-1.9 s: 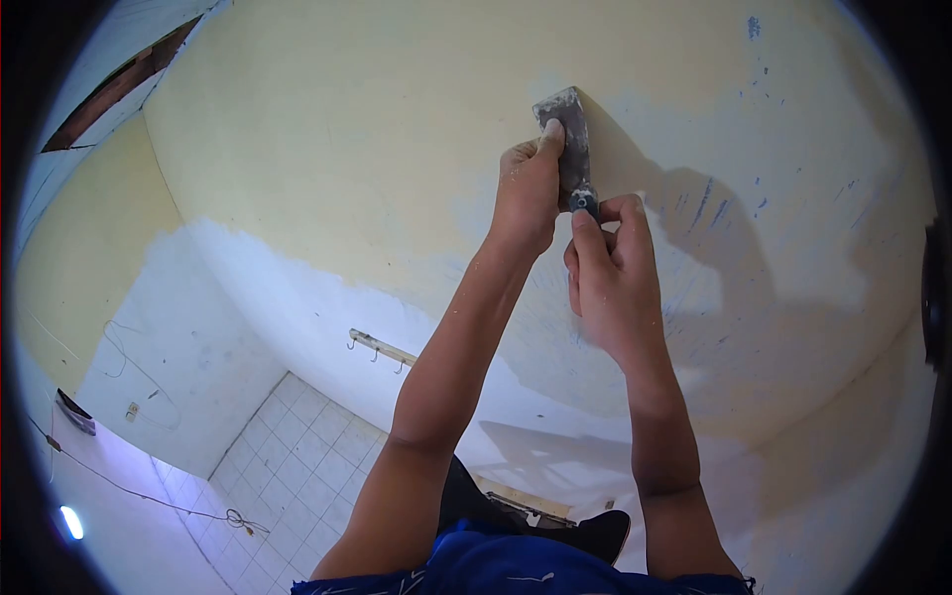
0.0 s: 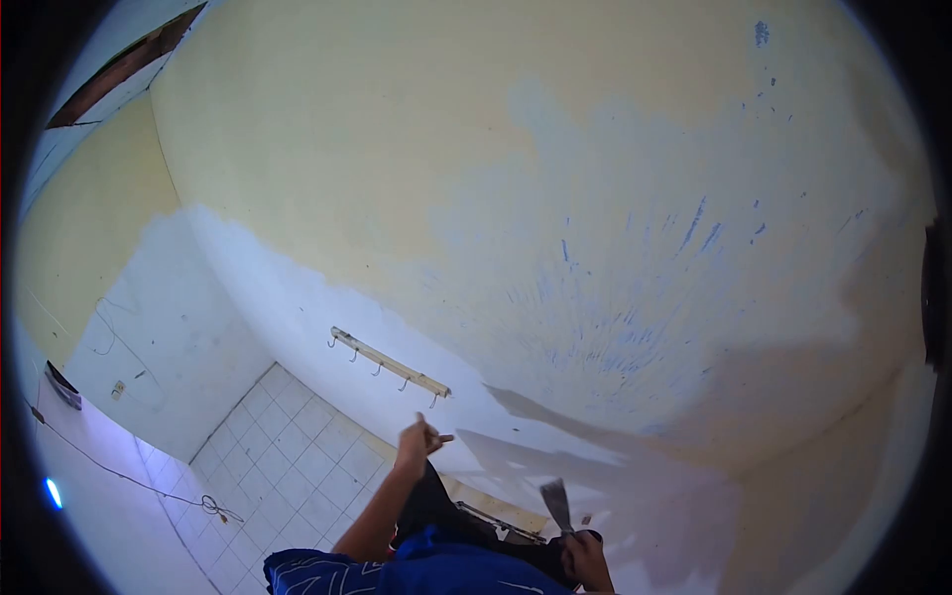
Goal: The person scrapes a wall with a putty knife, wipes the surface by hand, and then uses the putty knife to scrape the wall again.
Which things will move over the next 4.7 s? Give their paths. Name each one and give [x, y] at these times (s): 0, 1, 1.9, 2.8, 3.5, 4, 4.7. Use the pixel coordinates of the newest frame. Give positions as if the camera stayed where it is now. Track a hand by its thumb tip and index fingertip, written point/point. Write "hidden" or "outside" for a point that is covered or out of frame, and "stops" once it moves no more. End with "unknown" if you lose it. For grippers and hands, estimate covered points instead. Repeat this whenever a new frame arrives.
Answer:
metal putty knife with black handle: [564, 521] [584, 479] [626, 461] [762, 201] [772, 200] [778, 202] [784, 186]
left hand: [425, 412]/[439, 430] [515, 157]/[472, 99] [619, 224]/[598, 149] [750, 137]/[755, 183] [766, 136]/[769, 179] [767, 135]/[771, 178] [771, 118]/[775, 164]
right hand: [566, 538]/[566, 541] [584, 499]/[582, 506] [626, 490]/[627, 481] [745, 269]/[767, 218] [766, 263]/[779, 217] [774, 266]/[785, 220] [782, 247]/[789, 203]

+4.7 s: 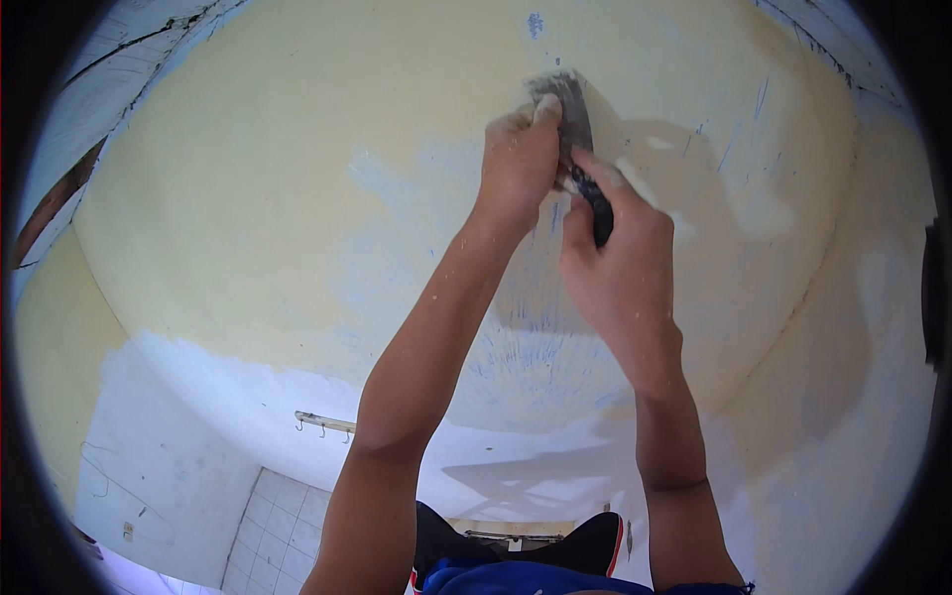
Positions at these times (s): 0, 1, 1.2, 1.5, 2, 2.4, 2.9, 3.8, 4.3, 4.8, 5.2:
metal putty knife with black handle: [577, 149] [566, 159] [556, 123] [560, 161] [570, 165] [566, 154] [568, 150] [578, 128] [587, 132] [585, 126] [579, 108]
left hand: [553, 97]/[571, 133] [539, 105]/[561, 135] [530, 77]/[553, 106] [544, 109]/[559, 138] [549, 114]/[567, 144] [543, 102]/[565, 134] [551, 98]/[566, 129] [554, 82]/[574, 114] [565, 84]/[585, 117] [563, 78]/[581, 108] [561, 64]/[575, 91]
right hand: [583, 202]/[582, 161] [571, 211]/[567, 171] [563, 177]/[560, 139] [562, 213]/[563, 170] [572, 220]/[572, 178] [569, 209]/[571, 167] [571, 205]/[573, 164] [589, 187]/[585, 150] [600, 184]/[596, 147] [597, 174]/[593, 138] [594, 155]/[585, 122]

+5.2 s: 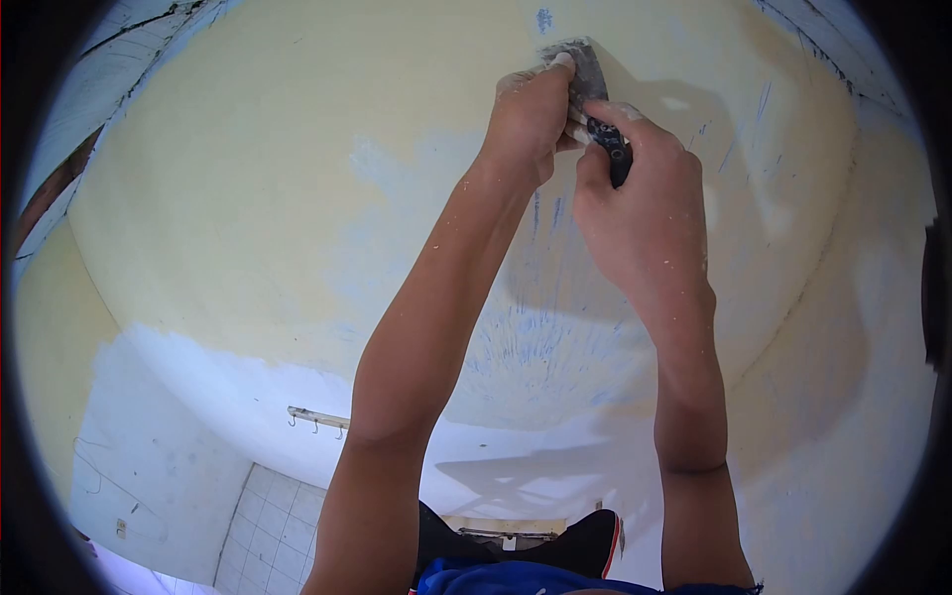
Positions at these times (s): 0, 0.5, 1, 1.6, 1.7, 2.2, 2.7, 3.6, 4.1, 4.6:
metal putty knife with black handle: [589, 104] [584, 87] [600, 118] [591, 110] [588, 139] [578, 106] [578, 97] [570, 76] [577, 80] [564, 43]
left hand: [571, 60]/[584, 87] [560, 44]/[576, 75] [575, 72]/[590, 106] [565, 62]/[579, 95] [567, 85]/[580, 119] [555, 61]/[574, 94] [552, 52]/[571, 86] [547, 38]/[561, 67] [547, 40]/[570, 68] [539, 11]/[558, 30]
right hand: [605, 150]/[595, 118] [601, 134]/[590, 103] [612, 168]/[607, 135] [598, 159]/[595, 127] [598, 185]/[594, 151] [588, 157]/[584, 124] [594, 141]/[584, 112] [589, 123]/[578, 94] [600, 122]/[591, 91] [578, 82]/[574, 79]

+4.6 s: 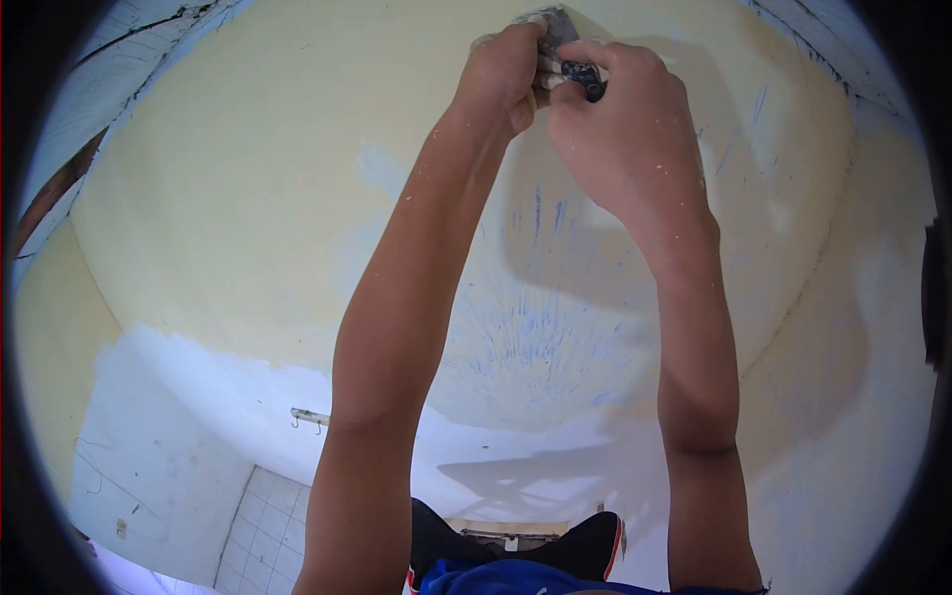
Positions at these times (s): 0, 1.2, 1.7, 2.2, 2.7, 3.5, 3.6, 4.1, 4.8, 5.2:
metal putty knife with black handle: [564, 52] [572, 359] [610, 430] [591, 433] [577, 434] [557, 324] [549, 306] [503, 269] [462, 231] [457, 234]
left hand: [540, 20]/[558, 38] [536, 326]/[526, 322] [572, 132]/[559, 61] [521, 174]/[488, 113] [507, 503]/[493, 494] [542, 287]/[550, 308] [534, 271]/[545, 297] [508, 230]/[490, 232] [511, 230]/[463, 229] [512, 243]/[460, 233]
right hand: [576, 90]/[573, 87] [584, 407]/[586, 375] [610, 470]/[613, 443] [597, 469]/[596, 443] [581, 468]/[582, 441] [552, 378]/[561, 332] [548, 360]/[555, 312] [507, 299]/[509, 304] [461, 269]/[462, 254] [459, 269]/[460, 258]

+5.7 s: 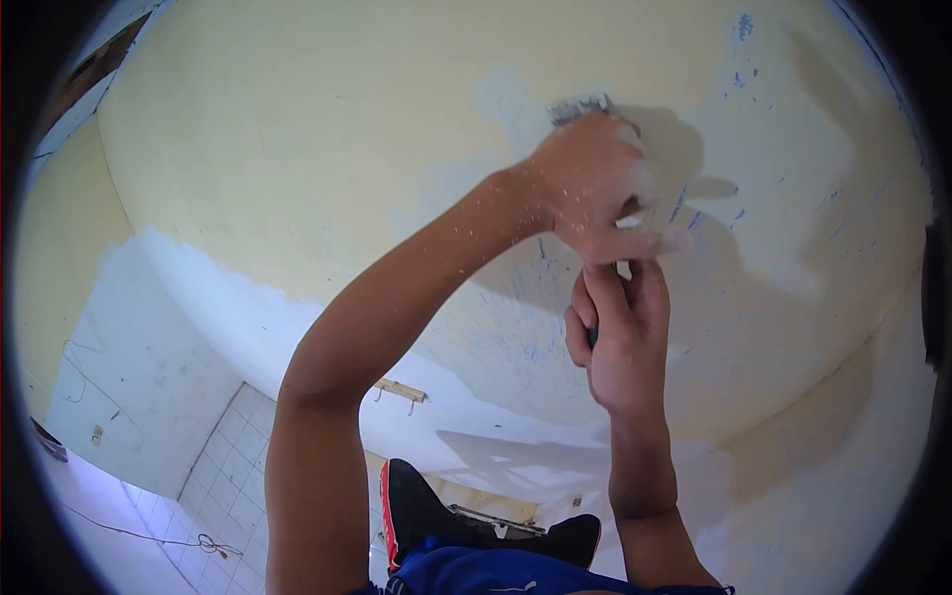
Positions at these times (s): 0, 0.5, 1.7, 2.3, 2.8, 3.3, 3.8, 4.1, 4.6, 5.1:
metal putty knife with black handle: [598, 205] [602, 195] [600, 223] [609, 232] [608, 235] [612, 234] [618, 229] [628, 178] [628, 177] [618, 179]
left hand: [661, 244]/[602, 206] [672, 233]/[606, 194] [666, 262]/[598, 219] [672, 269]/[615, 226] [667, 271]/[611, 230] [672, 271]/[617, 229] [676, 262]/[625, 223] [697, 222]/[632, 183] [703, 221]/[632, 181] [686, 213]/[620, 175]
right hand: [598, 252]/[590, 242] [605, 248]/[596, 237] [594, 270]/[589, 261] [613, 272]/[606, 272] [608, 278]/[601, 276] [612, 273]/[610, 277] [619, 267]/[613, 274] [630, 234]/[626, 235] [629, 234]/[626, 231] [615, 228]/[614, 230]

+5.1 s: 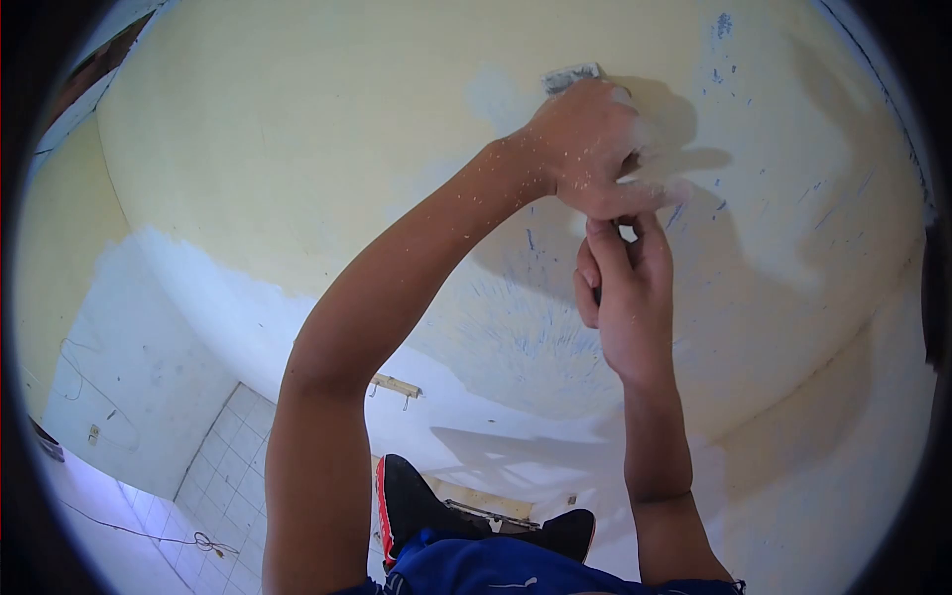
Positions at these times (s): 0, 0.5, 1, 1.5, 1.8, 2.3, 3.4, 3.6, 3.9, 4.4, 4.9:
metal putty knife with black handle: [598, 170] [589, 168] [582, 166] [575, 169] [576, 158] [566, 163] [580, 141] [584, 185] [589, 153] [599, 158] [610, 148]
left hand: [664, 201]/[600, 167] [661, 202]/[594, 171] [650, 191]/[585, 164] [644, 197]/[580, 165] [643, 182]/[580, 155] [632, 186]/[572, 158] [647, 168]/[585, 143] [653, 204]/[592, 172] [657, 185]/[594, 156] [668, 191]/[603, 159] [676, 178]/[611, 148]
right hand: [595, 214]/[595, 217] [586, 216]/[586, 213] [580, 216]/[580, 216] [577, 218]/[577, 213] [583, 201]/[577, 208] [563, 211]/[566, 205] [579, 189]/[582, 191] [579, 228]/[582, 222] [589, 203]/[591, 201] [596, 209]/[599, 208] [609, 201]/[613, 207]

